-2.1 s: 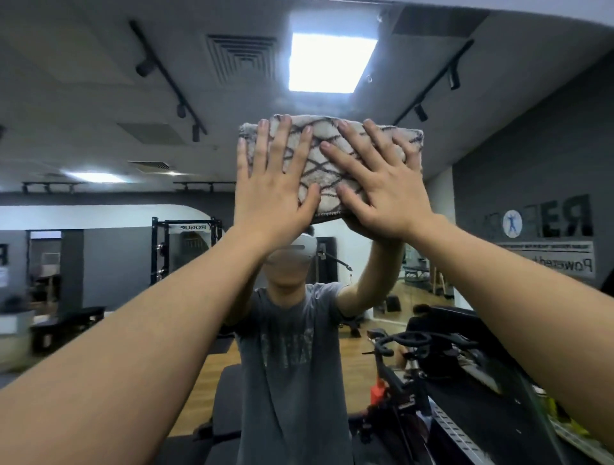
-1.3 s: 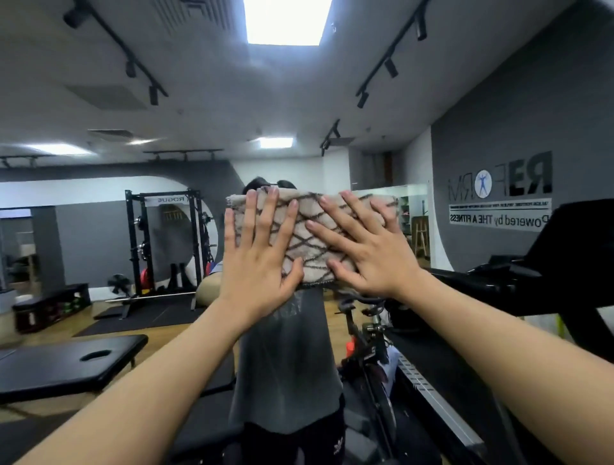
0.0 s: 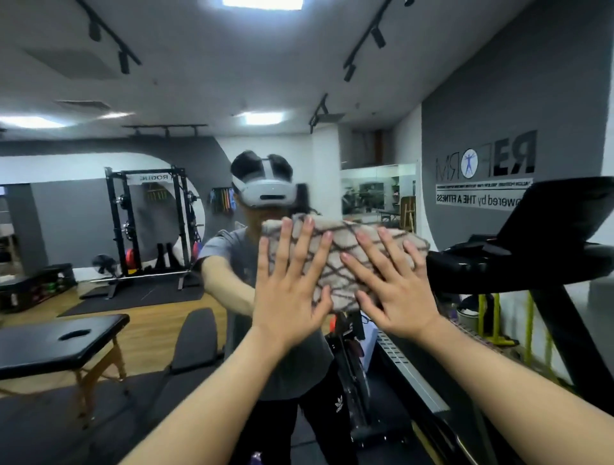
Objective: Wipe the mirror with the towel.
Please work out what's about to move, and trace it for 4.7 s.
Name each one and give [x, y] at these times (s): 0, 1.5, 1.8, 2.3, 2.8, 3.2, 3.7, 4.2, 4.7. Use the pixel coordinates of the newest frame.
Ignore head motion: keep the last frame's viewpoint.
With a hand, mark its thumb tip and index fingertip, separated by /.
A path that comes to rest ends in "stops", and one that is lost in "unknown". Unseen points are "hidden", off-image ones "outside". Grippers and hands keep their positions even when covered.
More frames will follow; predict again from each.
beige towel with dark diamond pattern: [342, 263] [490, 233] [546, 231] [608, 84] [611, 117] outside outside outside outside
left hand: [326, 286]/[322, 235] [470, 249]/[479, 206] [539, 246]/[546, 206] [597, 102]/[602, 56] [605, 138]/[611, 92] outside outside outside outside
right hand: [359, 286]/[350, 249] [500, 251]/[496, 217] [559, 240]/[552, 208] outside/[613, 62] outside outside outside outside outside

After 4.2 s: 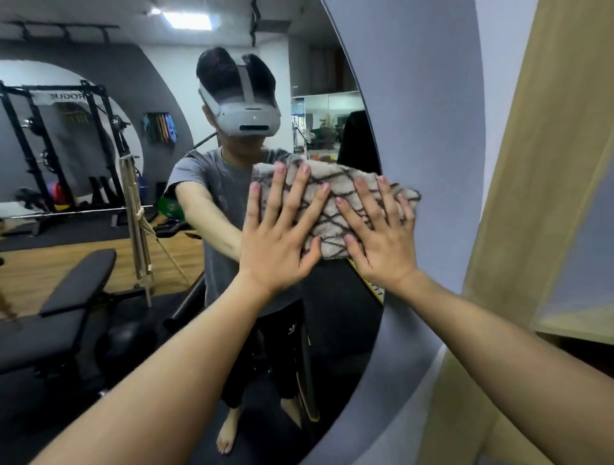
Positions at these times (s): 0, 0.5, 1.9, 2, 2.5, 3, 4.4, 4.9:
beige towel with dark diamond pattern: [333, 207] [270, 264] [110, 242] [68, 177] [53, 208] outside outside outside
left hand: [318, 238]/[321, 191] [255, 285]/[246, 239] [90, 270]/[55, 211] [43, 191]/outside [37, 238]/outside outside outside outside
right hand: [348, 235]/[344, 198] [283, 286]/[271, 251] [127, 268]/[100, 224] [83, 193]/[58, 136] [74, 235]/[40, 185] outside outside outside

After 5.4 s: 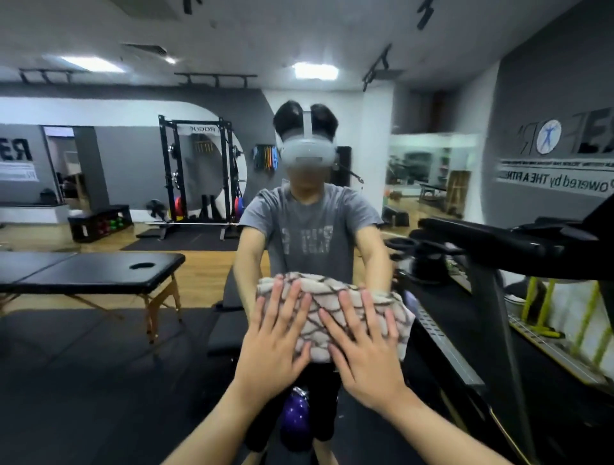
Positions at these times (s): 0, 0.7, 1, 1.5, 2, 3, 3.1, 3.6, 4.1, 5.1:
beige towel with dark diamond pattern: [332, 316] [151, 33] [139, 112] [84, 322] outside outside outside outside outside outside
left hand: [304, 339]/[300, 292] [124, 60]/outside [122, 142]/[96, 77] [71, 342]/[51, 296] outside outside outside outside outside outside
right hand: [331, 342]/[322, 306] [150, 57]/[143, 2] [137, 146]/[130, 98] [86, 340]/[72, 307] outside outside outside outside outside outside

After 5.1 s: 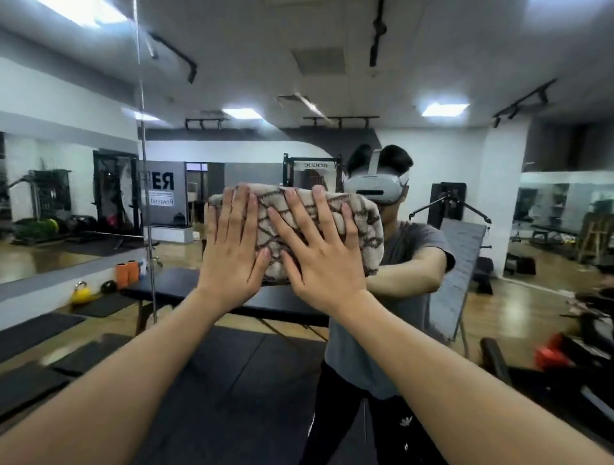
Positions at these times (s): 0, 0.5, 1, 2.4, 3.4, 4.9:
beige towel with dark diamond pattern: [294, 235] [247, 355] [181, 236] [334, 290] [522, 319] outside
left hand: [267, 243]/[247, 197] [224, 364]/[218, 318] [163, 246]/[149, 204] [318, 300]/[306, 254] [499, 333]/[493, 277] outside
right hand: [285, 249]/[280, 205] [245, 372]/[237, 334] [178, 255]/[175, 218] [341, 315]/[339, 278] [531, 344]/[527, 301] outside

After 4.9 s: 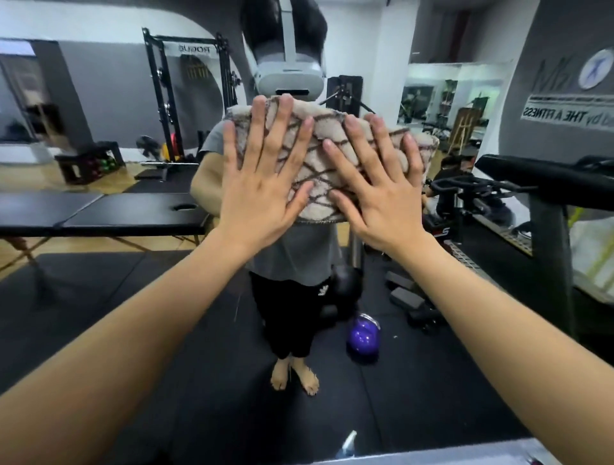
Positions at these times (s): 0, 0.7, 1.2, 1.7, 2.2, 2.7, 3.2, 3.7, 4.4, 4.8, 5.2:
beige towel with dark diamond pattern: [326, 161] [381, 326] [502, 197] [507, 287] [540, 318] outside outside outside outside outside outside
left hand: [312, 175]/[298, 119] [367, 339]/[366, 311] [487, 205]/[483, 163] [489, 298]/[496, 268] [530, 321]/[539, 294] outside [607, 343]/outside outside outside outside outside
right hand: [335, 184]/[341, 135] [387, 336]/[395, 310] [513, 207]/[533, 171] [516, 301]/[530, 274] [545, 324]/[550, 302] outside outside outside outside outside outside

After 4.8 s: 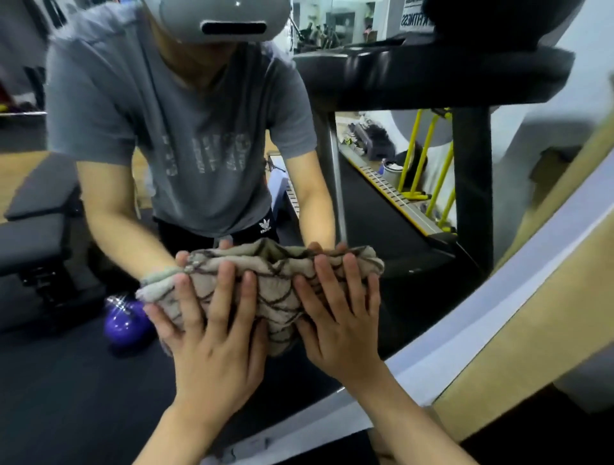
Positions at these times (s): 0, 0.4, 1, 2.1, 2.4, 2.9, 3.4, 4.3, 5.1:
beige towel with dark diamond pattern: [264, 292] outside [450, 250] [503, 200] [429, 301] [452, 241] [425, 118] [331, 113] [246, 366]
left hand: [260, 305]/[251, 254] outside [430, 269]/[460, 233] [474, 230]/[512, 181] [408, 332]/[432, 296] [430, 261]/[462, 205] [364, 183]/[382, 114] [296, 154]/[267, 52] [214, 412]/[218, 370]
right hand: [302, 298]/[307, 256] outside [477, 267]/[500, 233] [534, 215]/[567, 170] [448, 316]/[468, 282] [464, 252]/[492, 208] [413, 178]/[458, 104] [323, 159]/[335, 61] [254, 398]/[246, 362]

